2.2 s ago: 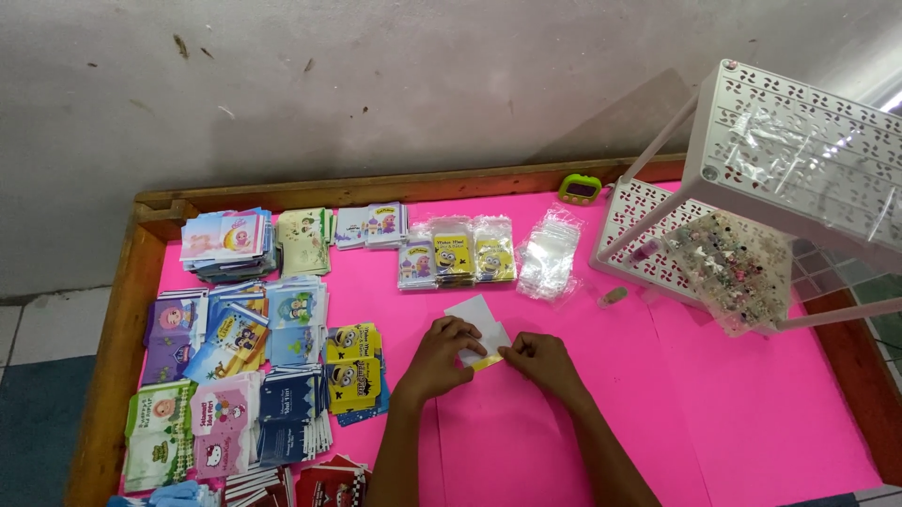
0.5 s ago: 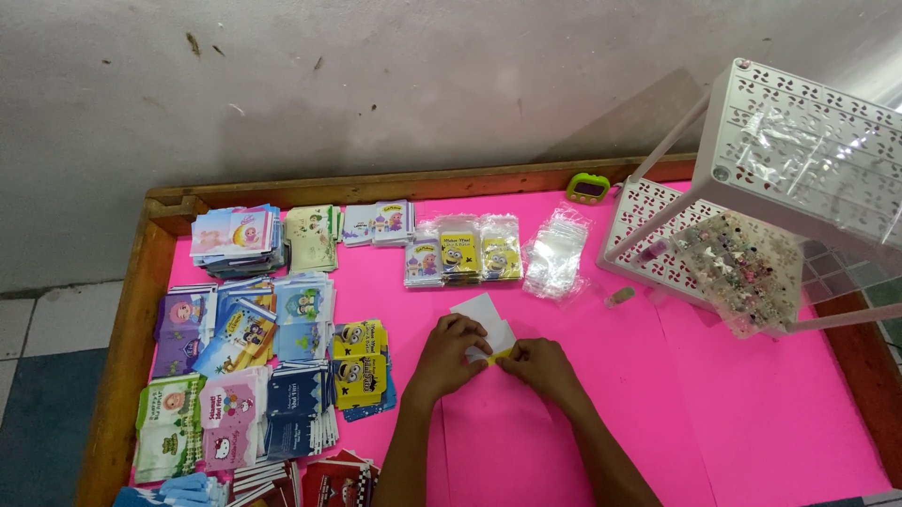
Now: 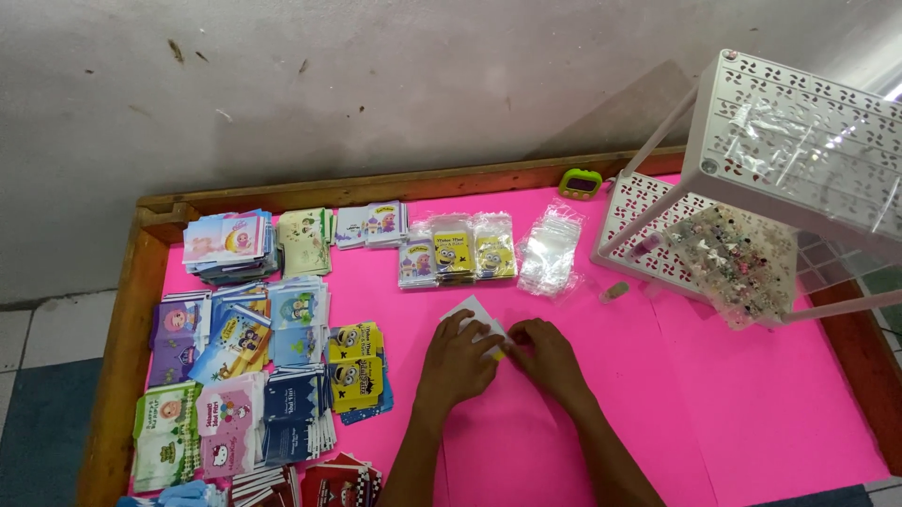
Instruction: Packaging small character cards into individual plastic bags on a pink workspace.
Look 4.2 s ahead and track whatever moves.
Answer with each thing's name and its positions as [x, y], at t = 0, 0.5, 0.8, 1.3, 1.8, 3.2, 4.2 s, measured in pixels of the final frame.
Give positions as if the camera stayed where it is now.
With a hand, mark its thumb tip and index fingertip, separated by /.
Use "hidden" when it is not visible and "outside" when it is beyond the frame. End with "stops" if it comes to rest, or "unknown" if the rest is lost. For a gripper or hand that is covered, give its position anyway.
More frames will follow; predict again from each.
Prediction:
yellow Minion folded card with white inside: [479, 324] [494, 372] [496, 405] stops
left hand: [490, 360]/[498, 344] [490, 349]/[493, 345] [470, 404]/[480, 386] [480, 406]/[483, 384] [475, 409]/[484, 381] [468, 415]/[484, 385] [483, 407]/[482, 382]
right hand: [506, 343]/[511, 336] [509, 352]/[499, 349] [504, 382]/[498, 377] [494, 377]/[505, 393] [500, 378]/[516, 387] [491, 376]/[510, 386] [503, 379]/[506, 370]

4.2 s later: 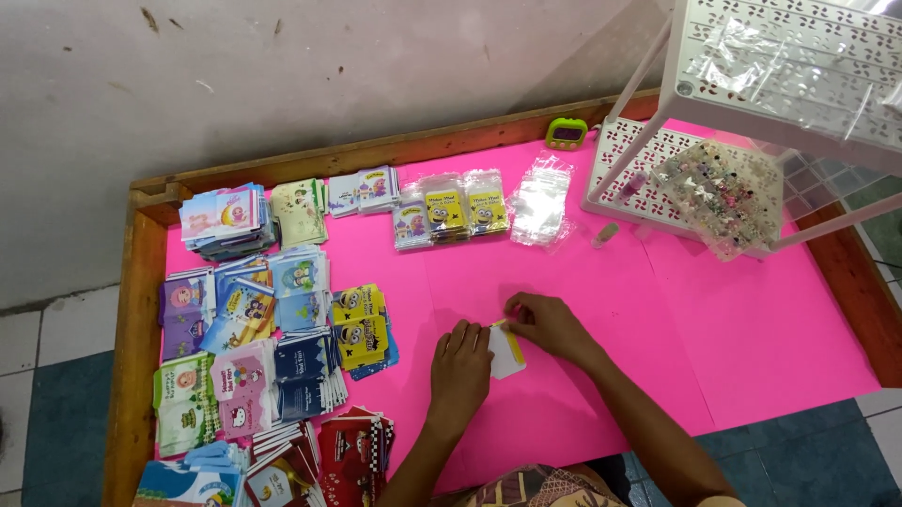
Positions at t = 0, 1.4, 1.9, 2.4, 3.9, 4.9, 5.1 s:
left hand: [489, 353]/[485, 330] [487, 348]/[483, 335] [483, 342]/[483, 334] [482, 340]/[485, 333] [469, 361]/[484, 338] stops
right hand: [506, 325]/[508, 317] [522, 346]/[511, 336] [519, 352]/[519, 341] [517, 354]/[514, 342] [491, 332]/[505, 342] [525, 332]/[538, 341] [531, 330]/[543, 334]

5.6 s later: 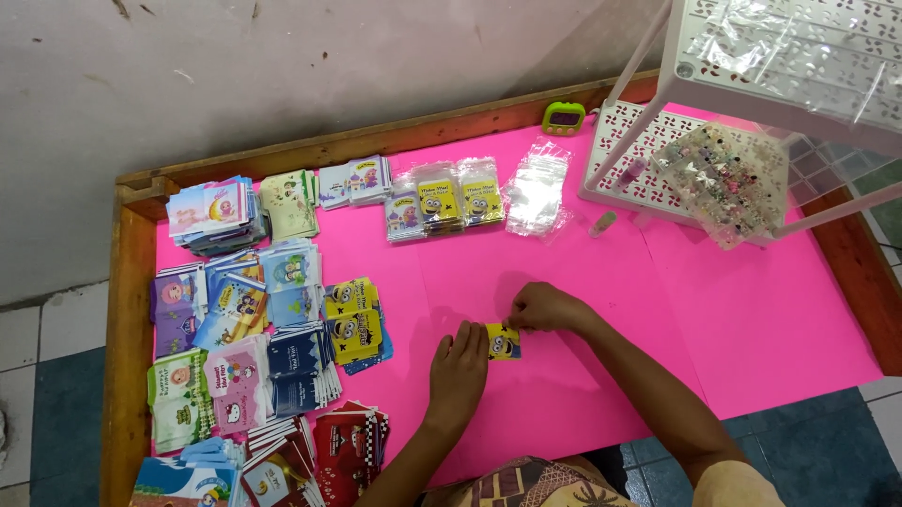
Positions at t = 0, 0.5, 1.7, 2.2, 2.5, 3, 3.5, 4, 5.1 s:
yellow Minion folded card with white inside: [500, 341] [501, 342] [491, 293] [490, 316] [483, 333] [487, 346] [470, 333] [485, 301] [485, 293]
left hand: [472, 354]/[481, 325] [472, 357]/[481, 321] [481, 313]/[480, 310] [491, 315]/[477, 299] [484, 313]/[484, 311] [487, 319]/[489, 319] [458, 307]/[460, 307] [489, 313]/[467, 293] [484, 312]/[477, 301]
right hand: [511, 322]/[526, 331] [521, 318]/[538, 324] [497, 319]/[499, 303] [505, 315]/[498, 315] [498, 325]/[492, 328] [494, 327]/[497, 340] [504, 344]/[504, 357] [502, 324]/[501, 326] [507, 323]/[510, 300]

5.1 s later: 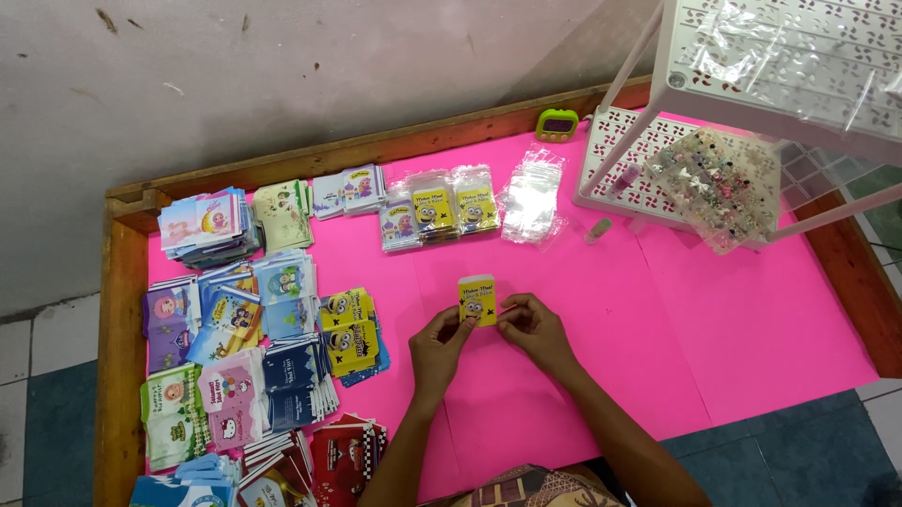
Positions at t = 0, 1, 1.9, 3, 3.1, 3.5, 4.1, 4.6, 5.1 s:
yellow Minion folded card with white inside: [476, 300] [491, 346] [495, 335] [495, 335] [494, 335] [496, 333] [488, 337] [472, 347] [475, 342]
left hand: [475, 319]/[469, 308] [477, 323]/[480, 319] [493, 341]/[481, 319] [445, 312]/[454, 306] [440, 311]/[448, 302] [436, 308]/[441, 300] [431, 308]/[434, 299] [436, 310]/[440, 300] [452, 316]/[457, 303]
right hand: [499, 329]/[502, 306] [490, 328]/[484, 325] [512, 262]/[518, 240] [476, 358]/[465, 341] [493, 330]/[488, 321] [486, 344]/[502, 312] [493, 332]/[496, 319] [475, 342]/[478, 330] [479, 334]/[480, 321]

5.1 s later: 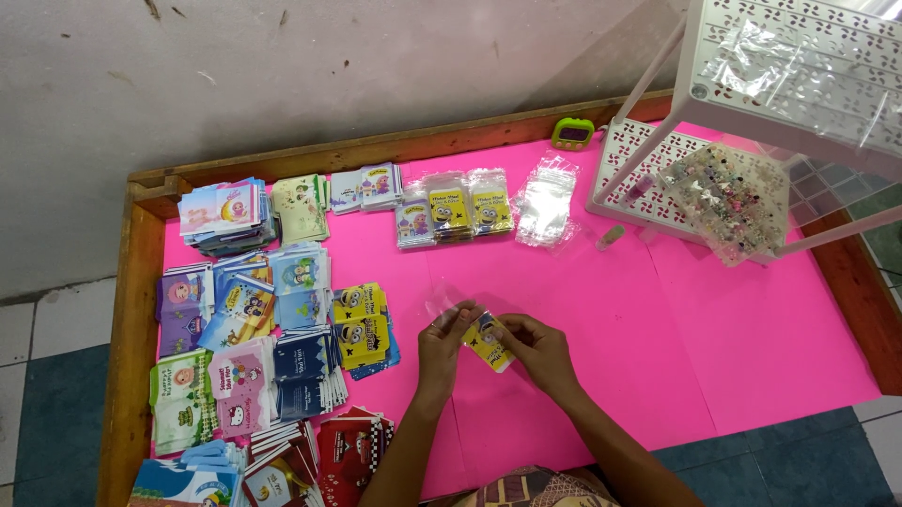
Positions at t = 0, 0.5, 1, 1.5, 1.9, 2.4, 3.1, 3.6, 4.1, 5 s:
yellow Minion folded card with white inside: [489, 341] [488, 325] [483, 320] [476, 314] [475, 317] [484, 311] [487, 314] [473, 304] [494, 337] [498, 346]
small clear plastic bag: [450, 310] [445, 305] [475, 320] [475, 317] [480, 319] [485, 313] [490, 316] [482, 302] [496, 331] [498, 339]
left hand: [467, 314]/[472, 303] [471, 314]/[458, 295] [493, 321]/[479, 307] [486, 315]/[476, 306] [504, 328]/[490, 310] [481, 315]/[478, 325] [496, 326]/[485, 315] [477, 318]/[467, 309] [489, 323]/[488, 319] [483, 321]/[487, 319]
right hand: [493, 333]/[493, 321] [502, 338]/[501, 329] [501, 329]/[500, 321] [501, 336]/[501, 315] [507, 331]/[505, 317] [511, 332]/[507, 318] [513, 328]/[511, 320] [539, 307]/[518, 303] [507, 330]/[508, 308] [506, 322]/[504, 320]

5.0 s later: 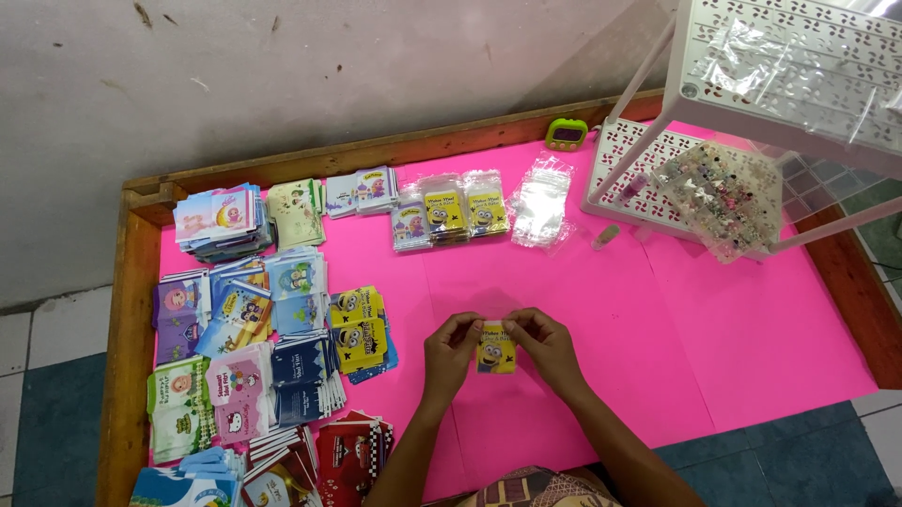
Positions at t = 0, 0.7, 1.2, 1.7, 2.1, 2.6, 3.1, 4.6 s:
yellow Minion folded card with white inside: [495, 348] [500, 340] [492, 338] [477, 346] [473, 347] [481, 336] [495, 308] [481, 214]
small clear plastic bag: [495, 341] [500, 335] [492, 332] [474, 340] [470, 343] [480, 332] [495, 301] [480, 206]
left hand: [480, 322]/[484, 320] [498, 336]/[499, 329] [488, 326]/[487, 321] [486, 323]/[474, 309] [481, 320]/[463, 305] [490, 324]/[475, 302] [482, 318]/[482, 314] [478, 322]/[477, 308]
right hand: [503, 324]/[501, 321] [513, 311]/[509, 311] [505, 318]/[507, 308] [495, 338]/[488, 345] [498, 354]/[496, 366] [495, 355]/[500, 359] [506, 330]/[504, 325] [481, 241]/[490, 219]

